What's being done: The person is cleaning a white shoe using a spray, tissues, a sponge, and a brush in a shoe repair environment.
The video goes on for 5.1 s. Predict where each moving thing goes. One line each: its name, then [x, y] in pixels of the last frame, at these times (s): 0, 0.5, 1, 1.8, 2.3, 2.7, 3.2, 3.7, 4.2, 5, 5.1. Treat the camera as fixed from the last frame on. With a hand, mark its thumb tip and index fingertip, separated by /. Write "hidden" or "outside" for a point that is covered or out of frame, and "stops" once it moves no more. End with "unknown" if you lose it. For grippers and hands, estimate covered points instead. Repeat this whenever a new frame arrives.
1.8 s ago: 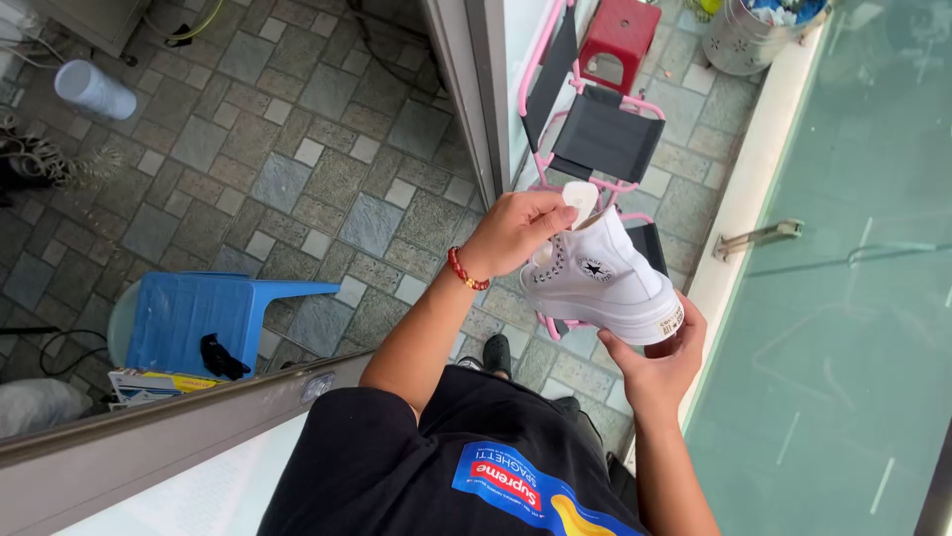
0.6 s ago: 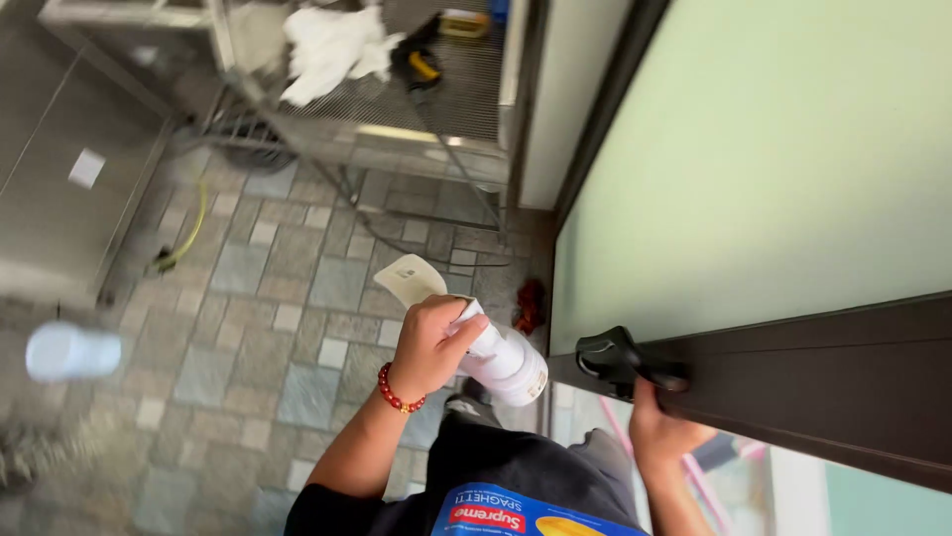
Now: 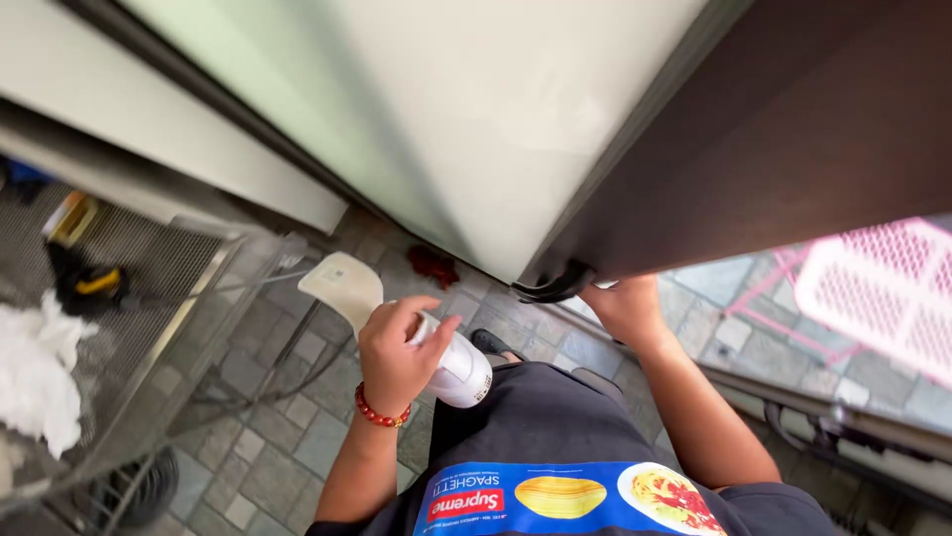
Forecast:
white high-top sneaker: [449, 363] [596, 414] [598, 426] [671, 471] [692, 486] outside outside outside outside outside outside
dark-framed frosted glass door: [535, 127] [590, 189] [578, 219] [706, 248] [735, 268] [468, 484] hidden hidden hidden hidden hidden
dark-framed frosted glass door with lever handle: [848, 432] [936, 468] outside outside outside hidden hidden hidden hidden hidden hidden
left hand: [457, 317]/[432, 305] [612, 362]/[587, 331] [600, 363]/[598, 313] [725, 432]/[758, 387] [746, 464]/[806, 428] outside outside outside outside outside outside
right hand: [569, 279]/[577, 260] [904, 484]/outside [872, 476]/[939, 470] [844, 467]/[922, 464] [856, 446]/[921, 440] outside/[392, 496] outside outside outside outside outside

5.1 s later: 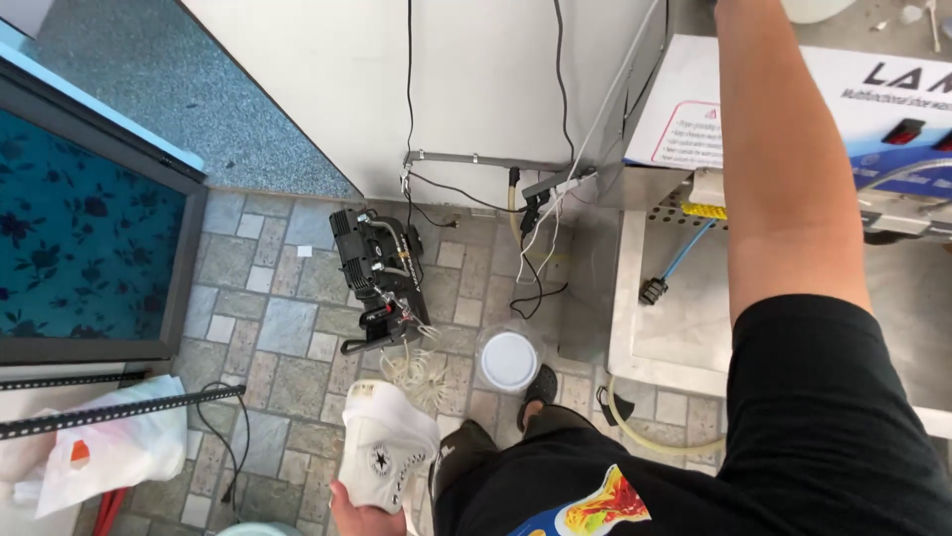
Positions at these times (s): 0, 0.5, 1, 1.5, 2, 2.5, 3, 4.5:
white high-top sneaker: [385, 444] [390, 358] [430, 343] [488, 362] [601, 381] [650, 326] [716, 308] [727, 314]
blue spray gun with white tank: [803, 9] [788, 139] [702, 519] outside outside outside outside outside
left hand: [329, 480]/[363, 444] [341, 362]/[376, 344] [388, 322]/[432, 322] [441, 344]/[488, 339] [563, 402]/[589, 377] [625, 373]/[638, 347] [681, 358]/[702, 324] [677, 362]/[698, 322]
right hand: [708, 34]/[716, 42] [783, 131]/[785, 130] [647, 533]/[668, 506] outside outside outside outside outside

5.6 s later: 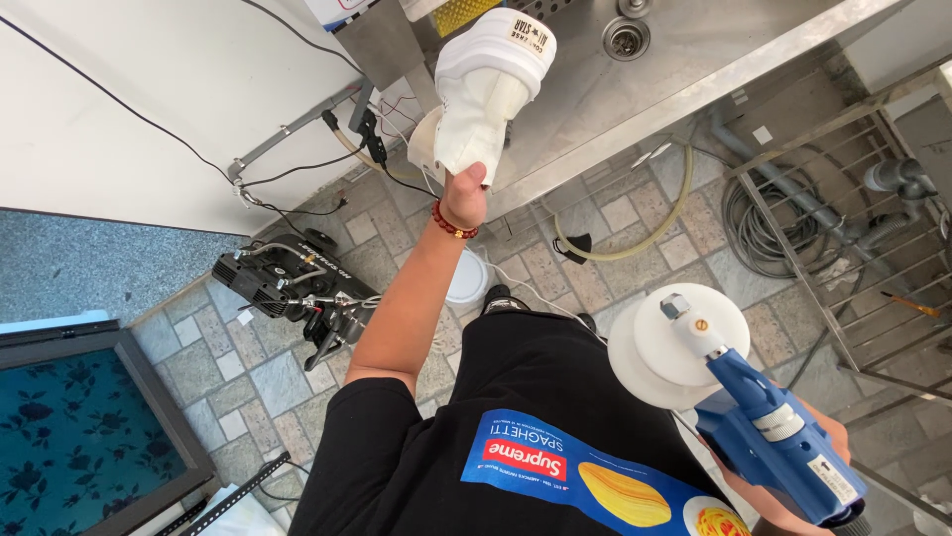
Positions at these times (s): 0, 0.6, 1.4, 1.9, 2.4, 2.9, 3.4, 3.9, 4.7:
white high-top sneaker: [488, 92] [487, 87] [493, 68] [559, 19] [540, 172] [566, 127] [484, 84] [488, 110] [470, 122]
blue spray gun with white tank: [736, 405] [740, 396] [735, 402] [728, 391] [725, 373] [716, 374] [713, 403] [700, 419] [722, 440]
left hand: [477, 166]/[485, 123] [476, 165]/[486, 125] [508, 160]/[519, 121] [525, 81]/[543, 29] [521, 125]/[506, 128] [484, 134]/[536, 118] [465, 148]/[478, 107] [459, 180]/[470, 133] [464, 203]/[459, 149]
right hand: [705, 429]/[738, 388] [703, 431]/[733, 391] [704, 437]/[734, 400] [704, 433]/[724, 399] [703, 433]/[715, 404] [694, 432]/[705, 402] [689, 443]/[706, 398] [684, 460]/[698, 419] [699, 492]/[718, 436]

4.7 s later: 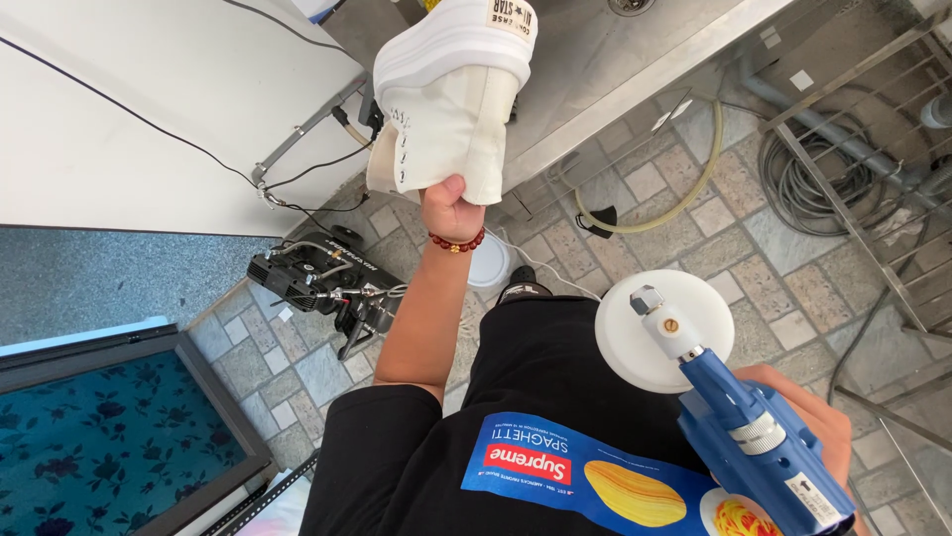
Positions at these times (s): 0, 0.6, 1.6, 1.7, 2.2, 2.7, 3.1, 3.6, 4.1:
white high-top sneaker: [451, 98] [446, 100] [446, 103] [445, 103] [441, 105] [440, 108] [442, 110] [384, 64] [418, 11]
blue spray gun with white tank: [726, 405] [730, 405] [734, 389] [733, 389] [734, 380] [731, 384] [731, 380] [751, 337] [747, 331]
left hand: [453, 182]/[444, 128] [452, 186]/[439, 129] [456, 189]/[445, 134] [456, 190]/[444, 135] [456, 190]/[445, 137] [453, 195]/[450, 143] [455, 196]/[456, 148] [426, 132]/[432, 88] [453, 61]/[481, 16]
right hand: [703, 460]/[721, 401] [708, 461]/[727, 401] [719, 431]/[734, 371] [721, 434]/[733, 379] [721, 423]/[737, 366] [719, 430]/[736, 369] [717, 430]/[734, 361] [706, 388]/[731, 351] [718, 385]/[731, 350]

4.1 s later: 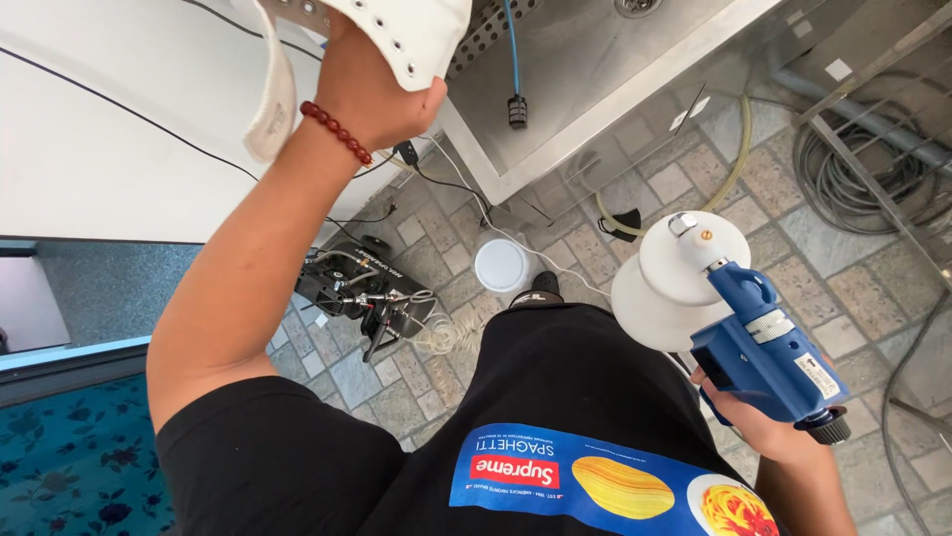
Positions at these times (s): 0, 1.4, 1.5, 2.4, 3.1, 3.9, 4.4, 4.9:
white high-top sneaker: [390, 30] [476, 144] [487, 157] [455, 143] [421, 140] [423, 141] [427, 142] [311, 196]
blue spray gun with white tank: [736, 325] [714, 319] [705, 337] [657, 364] [672, 374] [684, 371] [685, 364] [585, 138]
left hand: [426, 72]/[448, 30] [391, 145]/[448, 114] [432, 155]/[471, 126] [462, 209]/[453, 173] [463, 214]/[452, 181] [465, 217]/[458, 186] [466, 219]/[467, 200] [288, 235]/[290, 187]
right hand: [707, 380]/[719, 345] [688, 374]/[694, 337] [684, 376]/[700, 328] [645, 397]/[654, 360] [657, 403]/[665, 363] [670, 401]/[679, 359] [669, 398]/[680, 355] [561, 235]/[562, 203]

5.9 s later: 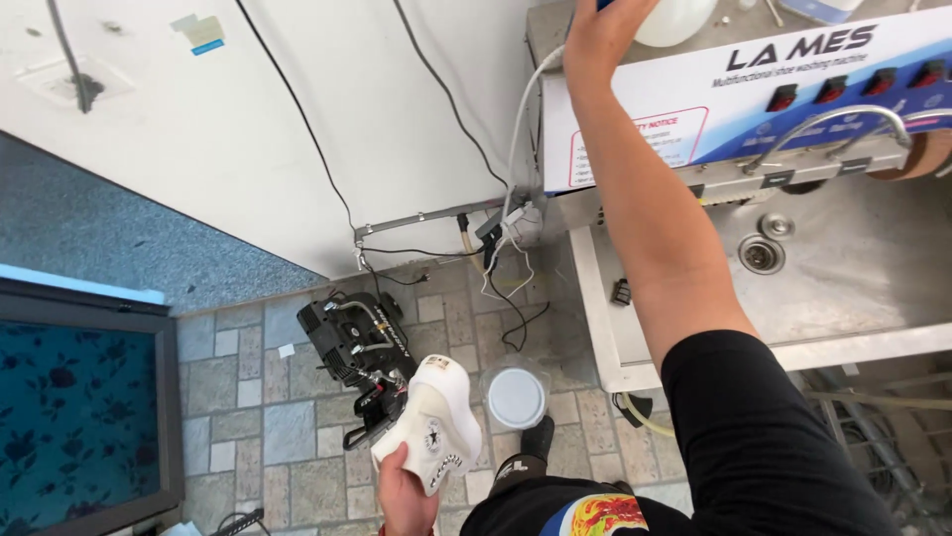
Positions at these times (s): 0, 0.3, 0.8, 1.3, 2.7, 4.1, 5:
white high-top sneaker: [434, 424] [499, 405] outside outside outside outside outside
blue spray gun with white tank: [679, 117] [630, 21] hidden hidden hidden hidden hidden
left hand: [399, 446]/[416, 415] [468, 412]/[492, 385] outside outside outside outside outside

